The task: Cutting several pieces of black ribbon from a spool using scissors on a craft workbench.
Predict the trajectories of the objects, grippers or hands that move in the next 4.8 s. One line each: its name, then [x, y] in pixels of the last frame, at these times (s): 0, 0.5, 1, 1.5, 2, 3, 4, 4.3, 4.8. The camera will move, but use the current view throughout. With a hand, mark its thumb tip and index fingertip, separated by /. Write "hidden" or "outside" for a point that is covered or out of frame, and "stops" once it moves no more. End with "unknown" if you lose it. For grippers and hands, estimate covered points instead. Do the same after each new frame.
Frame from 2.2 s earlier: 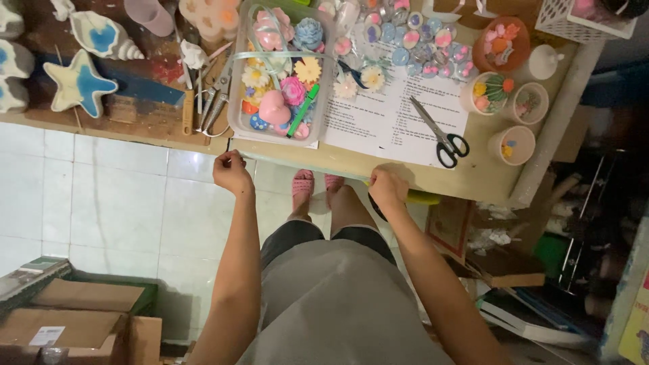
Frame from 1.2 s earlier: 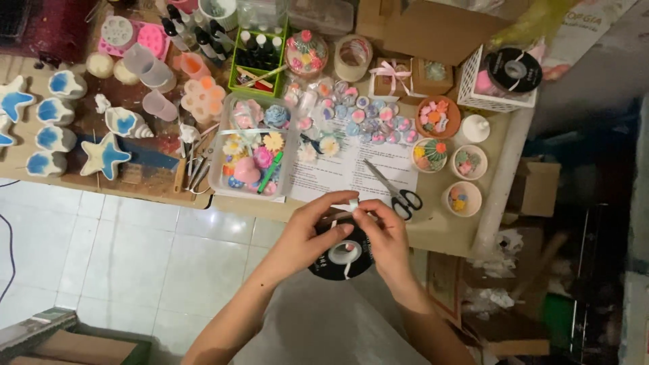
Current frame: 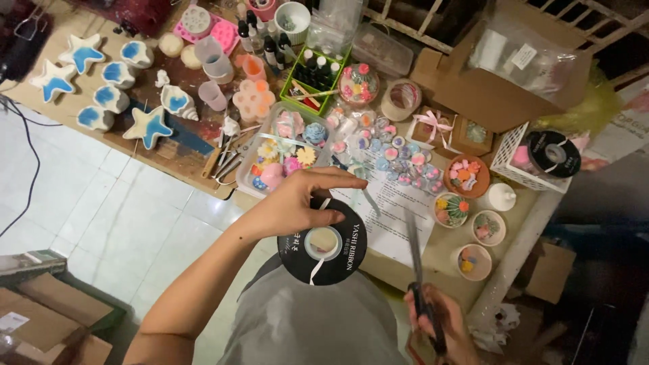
black spool of pale mint ribbon: [322, 241] [320, 248] [320, 247] [316, 248] [316, 251] [266, 177] [310, 214] [398, 222] [582, 160]
black-handled scissors: [419, 286] [395, 293] [393, 292] [393, 292] [388, 290] [407, 264] [402, 227] [410, 241] [410, 241]
pale mint ribbon piece: [369, 198] [361, 201] [359, 201] [355, 202] [349, 203] [275, 139] [288, 144] stops
left hand: [339, 220]/[364, 183] [340, 227]/[372, 189] [339, 225]/[372, 191] [335, 226]/[369, 193] [335, 229]/[368, 196] [270, 156]/[277, 120] [306, 191]/[300, 157] [374, 204]/[366, 179] [313, 185]/[308, 176]
right hand: [417, 310]/[412, 295] [396, 313]/[393, 311] [396, 312]/[392, 314] [395, 310]/[394, 315] [391, 314]/[390, 315] [404, 275]/[402, 285] [394, 236]/[396, 233] [417, 224]/[425, 204] [577, 173]/[595, 154]

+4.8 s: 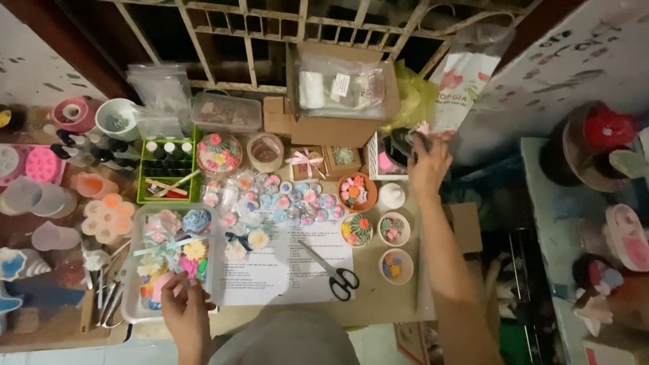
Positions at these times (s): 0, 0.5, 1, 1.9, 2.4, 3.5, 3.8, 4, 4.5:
black spool of dark ribbon: [402, 152] [408, 153] [371, 198] [324, 303] [324, 328] [284, 318] [281, 321] [281, 324] [280, 331]
dark ribbon piece: hidden hidden hidden [264, 316] [246, 338] [205, 320] [207, 321] stops
left hand: [197, 282]/[189, 276] [218, 270]/[210, 259] [289, 253]/[293, 236] [248, 331]/[243, 328] [180, 357]/[178, 350] [146, 315]/[138, 325] [151, 314]/[135, 325] stops
right hand: [413, 157]/[415, 139] [402, 172]/[413, 160] [391, 209]/[394, 203] [333, 311]/[318, 295] [322, 335]/[313, 317] [272, 324]/[295, 315] [269, 326]/[292, 316] [279, 322]/[284, 316] [274, 316]/[280, 314]

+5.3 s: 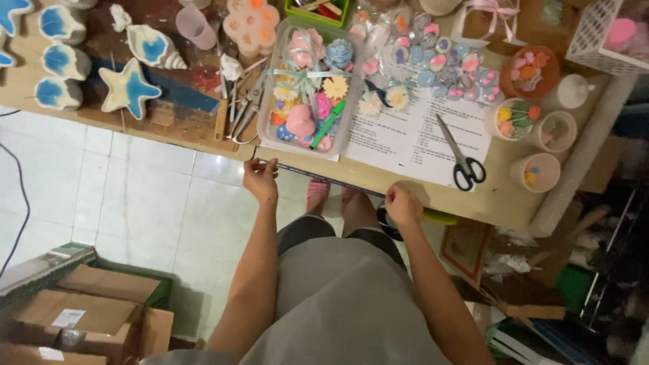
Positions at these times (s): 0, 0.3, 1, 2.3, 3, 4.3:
black spool of dark ribbon: [390, 220] [388, 221] [453, 242] [451, 251] [440, 244] [433, 244]
black-handled scissors: [461, 159] [461, 159] [461, 159] [456, 160] [480, 248] [469, 257]
dark ribbon piece: [327, 178] [328, 179] [469, 178] [457, 165] [457, 159] [446, 158]
left hand: [275, 159]/[261, 159] [272, 160]/[255, 162] [465, 216]/[476, 197] [462, 221]/[478, 190] [454, 204]/[474, 174] [451, 206]/[464, 171]
right hand: [389, 196]/[390, 196] [385, 197]/[387, 195] [464, 203]/[463, 197] [461, 183]/[472, 168] [502, 267]/[493, 262] [479, 274]/[496, 274]

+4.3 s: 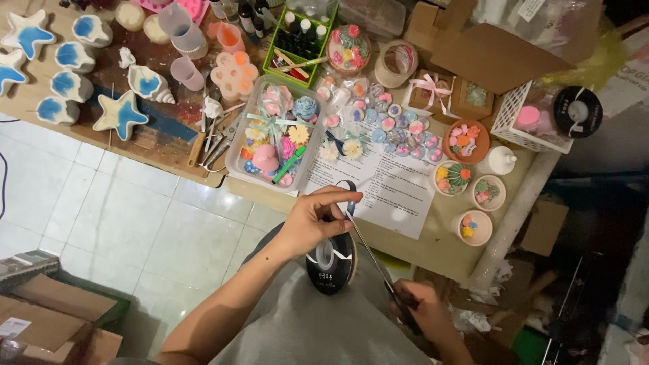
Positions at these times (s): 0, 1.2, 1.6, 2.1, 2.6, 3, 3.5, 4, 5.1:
black spool of dark ribbon: [330, 258] [365, 220] [371, 218] [358, 214] [362, 271] [357, 301] [329, 298] [325, 255] [300, 245]
black-handled scissors: [391, 289] [408, 218] stops
dark ribbon piece: [348, 187] [272, 121] [261, 90] [300, 118] stops
left hand: [349, 227]/[360, 199] [250, 119]/[246, 90] [284, 122]/[290, 106] [352, 199]/[357, 188] [351, 251]/[347, 247] [347, 310]/[340, 286] [317, 301]/[324, 286] [284, 271]/[284, 246] [282, 263]/[276, 259]
right hand: [391, 303]/[405, 304] [367, 227]/[370, 209] [382, 216]/[383, 201] [366, 227]/[362, 206] [373, 285]/[368, 260] [367, 321]/[369, 292] [344, 305]/[341, 288] [332, 273]/[344, 246] [313, 271]/[319, 245]

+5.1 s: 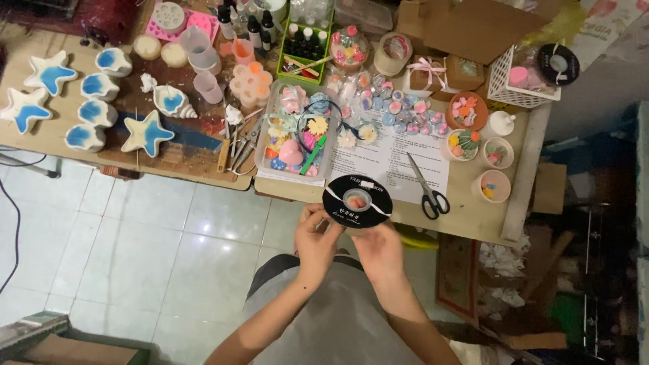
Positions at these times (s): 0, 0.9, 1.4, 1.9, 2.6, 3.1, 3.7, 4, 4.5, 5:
black spool of dark ribbon: [357, 201] [386, 252] [391, 236] [379, 221] [387, 243] [382, 242] [378, 240] [377, 241] [377, 241] [400, 207]
dark ribbon piece: hidden [336, 238] [329, 225] [320, 204] [322, 209] [321, 209] [319, 206] [321, 207] [318, 205] [381, 142]
left hand: [344, 221]/[337, 218] [305, 224]/[306, 220] [287, 215]/[282, 217] [273, 188]/[267, 193] [276, 187]/[264, 192] [270, 189]/[261, 194] [269, 189]/[261, 194] [270, 189]/[261, 195] [264, 188]/[260, 194] [405, 171]/[397, 159]
right hand: [375, 220]/[373, 199] [390, 254]/[377, 239] [377, 238]/[384, 232] [375, 223]/[376, 214] [383, 232]/[379, 228] [376, 228]/[375, 226] [376, 218]/[376, 216] [374, 218]/[374, 217] [377, 219]/[376, 216] [408, 192]/[405, 187]

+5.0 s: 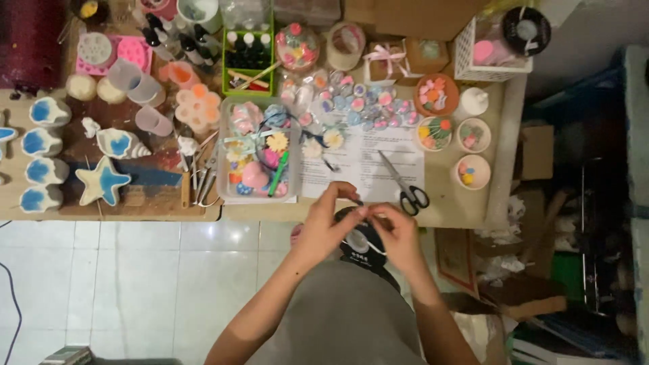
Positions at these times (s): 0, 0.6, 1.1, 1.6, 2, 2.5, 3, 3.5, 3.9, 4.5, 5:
black spool of dark ribbon: [360, 241] [413, 230] [399, 235] [397, 238] [388, 239] [380, 237] [381, 235] [382, 236] [384, 237] [386, 235] [379, 228]
black-handled scissors: [406, 189] [406, 189] [406, 189] [406, 189] [406, 189] [401, 192] [444, 244] [450, 241] [457, 241] [420, 180] [409, 152]
dark ribbon piece: [333, 170] [402, 173] [412, 181] [400, 169] [390, 179] [382, 161] [383, 162] [388, 162] [388, 160] [380, 156] [358, 153]
left hand: [358, 207]/[350, 191] [415, 209]/[400, 184] [386, 200]/[392, 187] [401, 200]/[406, 186] [393, 200]/[398, 185] [384, 198]/[392, 179] [384, 196]/[391, 175] [390, 197]/[397, 176] [390, 197]/[397, 175] [389, 195]/[390, 166] [375, 187]/[368, 160]
right hand: [371, 218]/[367, 213] [414, 203]/[412, 200] [416, 196]/[412, 193] [410, 193]/[404, 189] [402, 189]/[394, 185] [403, 205]/[413, 199] [444, 265]/[442, 273] [442, 267]/[445, 276] [441, 267]/[449, 277] [408, 198]/[417, 193] [404, 220]/[385, 202]

